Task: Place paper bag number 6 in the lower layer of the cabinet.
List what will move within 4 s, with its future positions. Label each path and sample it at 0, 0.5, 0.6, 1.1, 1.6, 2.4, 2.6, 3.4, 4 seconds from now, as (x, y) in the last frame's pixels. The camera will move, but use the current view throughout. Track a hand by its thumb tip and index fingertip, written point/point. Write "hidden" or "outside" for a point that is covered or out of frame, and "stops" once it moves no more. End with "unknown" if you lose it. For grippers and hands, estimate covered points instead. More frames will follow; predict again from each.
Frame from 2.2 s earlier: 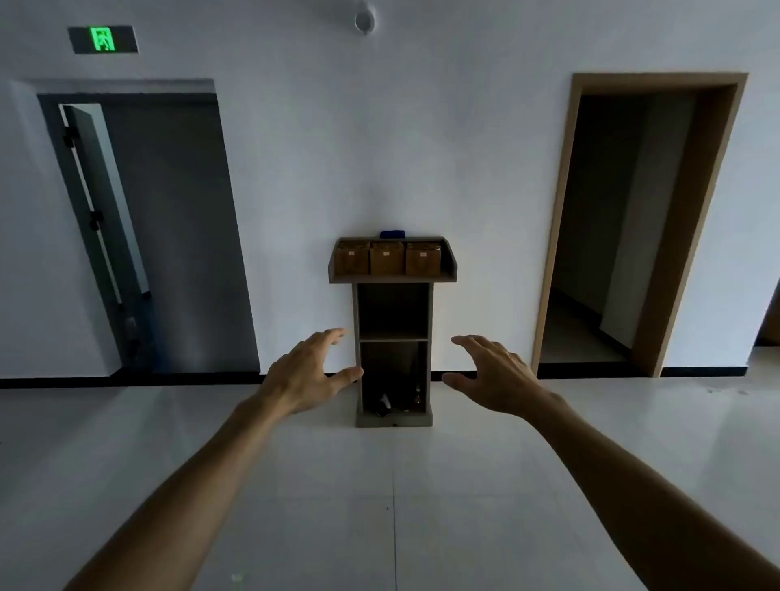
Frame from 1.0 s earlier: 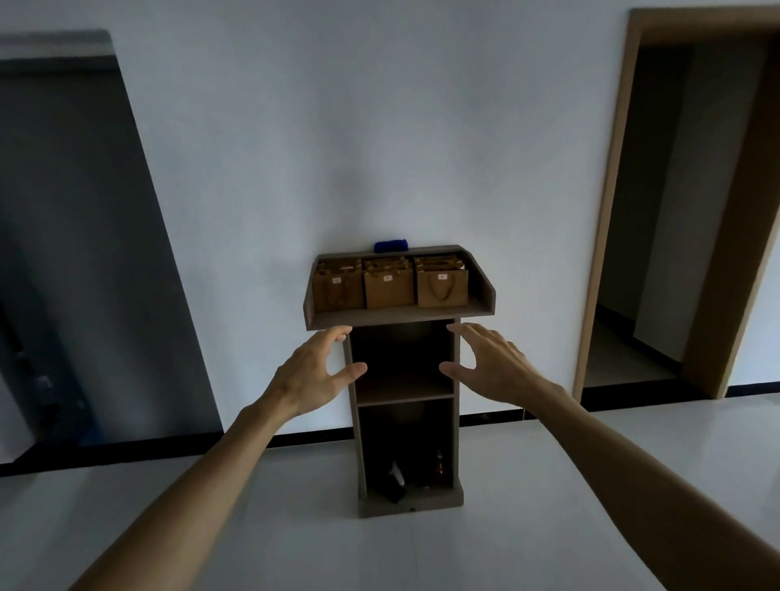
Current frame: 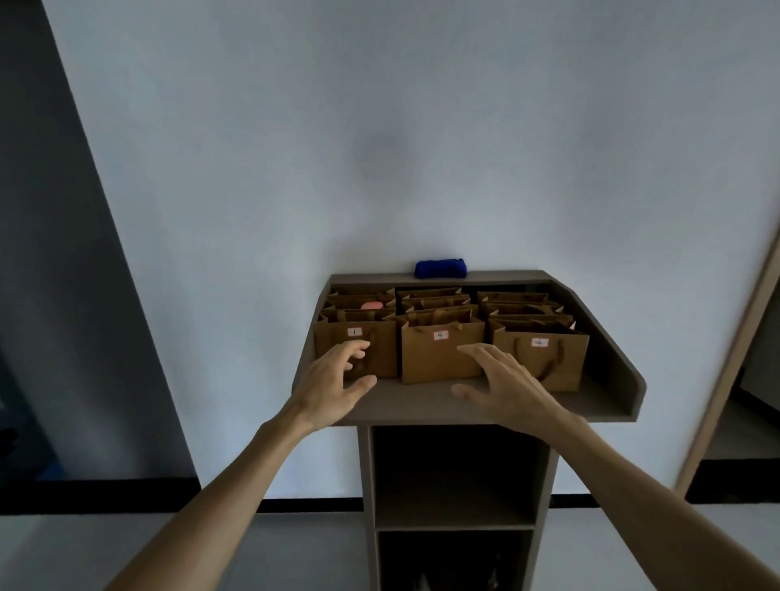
brown paper bag number 6: (360, 324) (360, 324) (360, 324) (360, 324) (360, 324) (360, 335) stops
left hand: (375, 376)/(369, 340) (374, 335)/(374, 319) (370, 329)/(369, 312) (352, 320)/(356, 319) (351, 326)/(356, 326) (346, 305)/(351, 297) (347, 307)/(351, 298) (337, 316)/(351, 324) (344, 310)/(354, 305)
right hand: (451, 388)/(457, 342) (431, 332)/(431, 311) (428, 321)/(426, 305) (394, 299)/(390, 298) (381, 309)/(378, 309) (379, 307)/(374, 303) (378, 302)/(377, 301) (378, 320)/(381, 323) (372, 318)/(356, 300)

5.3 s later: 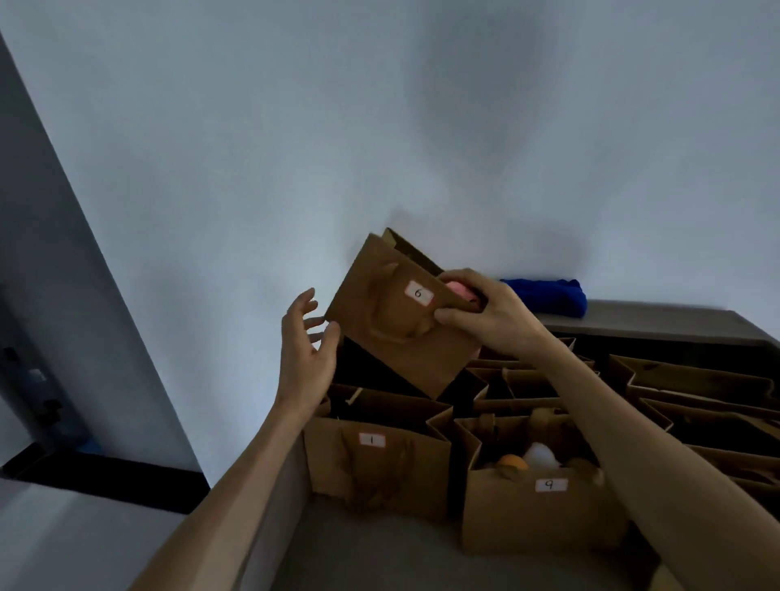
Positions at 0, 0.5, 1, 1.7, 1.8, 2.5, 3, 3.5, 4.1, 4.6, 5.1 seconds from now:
brown paper bag number 6: (403, 314) (423, 295) (494, 387) outside outside outside outside outside outside outside outside
left hand: (338, 321)/(315, 288) (376, 295)/(373, 278) (442, 375)/(423, 340) outside outside outside outside outside outside outside outside
right hand: (436, 310)/(436, 277) (475, 301)/(484, 268) (566, 422)/(580, 367) outside outside outside outside outside outside outside outside

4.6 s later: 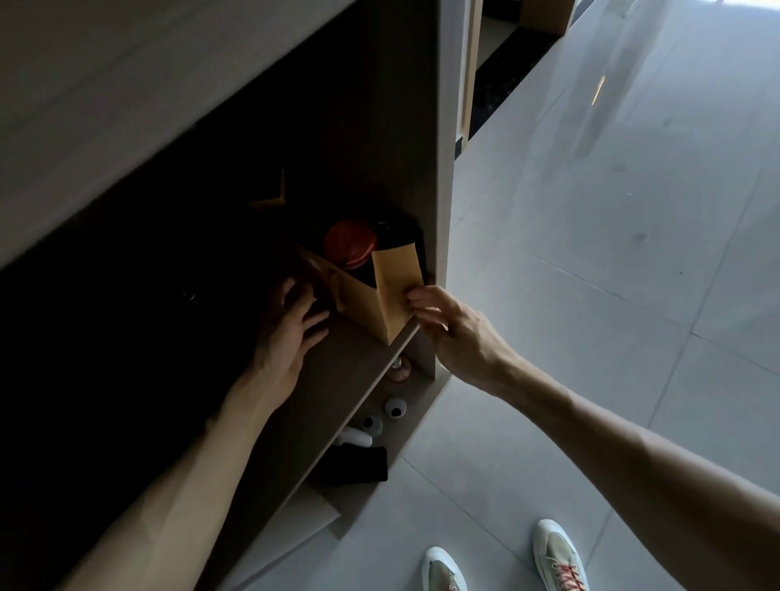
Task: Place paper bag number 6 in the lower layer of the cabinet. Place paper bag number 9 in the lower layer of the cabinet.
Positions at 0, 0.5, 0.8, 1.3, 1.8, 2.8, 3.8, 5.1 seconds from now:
brown paper bag number 6: (353, 271) (386, 282) stops
left hand: (310, 292)/(291, 271) (311, 390)/(330, 378) unknown
right hand: (429, 319)/(405, 296) (509, 313)/(497, 291) unknown

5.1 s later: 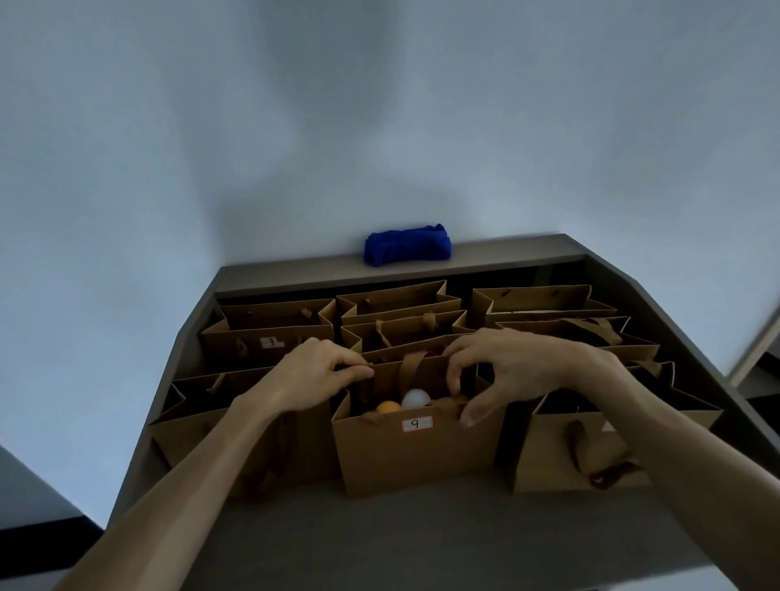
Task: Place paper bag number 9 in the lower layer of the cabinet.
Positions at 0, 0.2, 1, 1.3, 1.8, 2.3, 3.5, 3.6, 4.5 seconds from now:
brown paper bag number 9: (417, 436) (417, 423) (412, 272) (382, 264) (349, 291) (396, 395) outside outside outside
left hand: (367, 370)/(375, 370) (364, 358)/(375, 356) (343, 261)/(315, 218) (304, 263)/(281, 234) (249, 287)/(246, 261) (276, 390)/(300, 317) outside outside (419, 585)/(412, 571)
right hand: (460, 414)/(449, 391) (453, 387)/(455, 385) (463, 195)/(455, 206) (447, 205)/(447, 180) (406, 266)/(418, 227) (475, 384)/(513, 322) outside outside outside

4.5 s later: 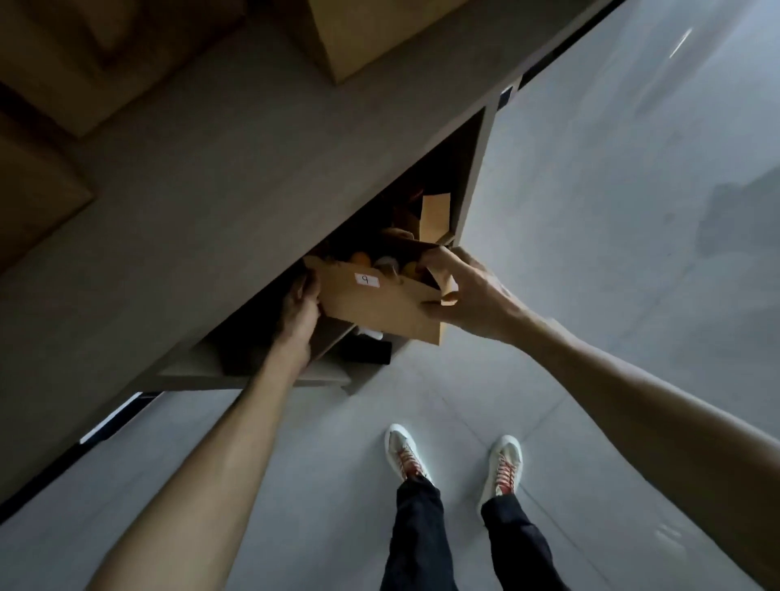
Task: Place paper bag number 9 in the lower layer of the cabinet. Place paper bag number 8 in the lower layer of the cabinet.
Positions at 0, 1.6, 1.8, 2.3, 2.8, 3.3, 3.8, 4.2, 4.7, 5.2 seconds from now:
brown paper bag number 9: (378, 295) (376, 241) (394, 243) (394, 243) (394, 243) (394, 243) hidden hidden hidden hidden
brown paper bag number 2: (116, 49) (116, 49) (116, 49) (116, 49) (116, 49) (116, 49) outside outside outside outside
left hand: (314, 273)/(308, 271) (333, 230)/(323, 219) (329, 241)/(334, 234) (401, 259)/(404, 246) outside outside outside outside outside outside
right hand: (424, 304)/(419, 261) (397, 228)/(387, 201) (412, 238)/(409, 219) (567, 124)/(544, 104) unknown

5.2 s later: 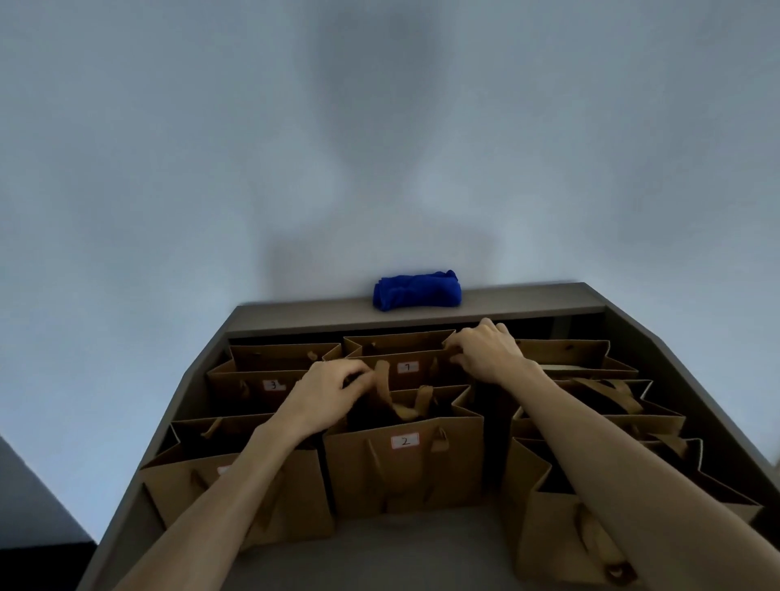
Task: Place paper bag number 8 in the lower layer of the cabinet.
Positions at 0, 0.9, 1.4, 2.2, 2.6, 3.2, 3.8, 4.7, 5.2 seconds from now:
brown paper bag number 4: (622, 524) (622, 524) (622, 524) (622, 524) (605, 511) (619, 529) (626, 529) (638, 542) (638, 542)
brown paper bag number 5: (603, 406) (603, 406) (603, 406) (603, 406) (603, 406) (594, 422) (600, 425) (615, 440) (612, 434)
left hand: (374, 376)/(381, 377) (375, 369)/(380, 368) (390, 367)/(392, 349) (575, 426)/(575, 419) (570, 424)/(591, 419) (561, 395)/(569, 389) (564, 407)/(570, 402) (544, 368)/(549, 356) (531, 355)/(534, 348)
right hand: (451, 356)/(442, 340) (458, 370)/(451, 363) (539, 352)/(531, 348) (657, 409)/(654, 408) (634, 425)/(625, 420) (657, 451)/(645, 444) (659, 457)/(646, 450) (660, 423)/(625, 406) (656, 422)/(638, 387)

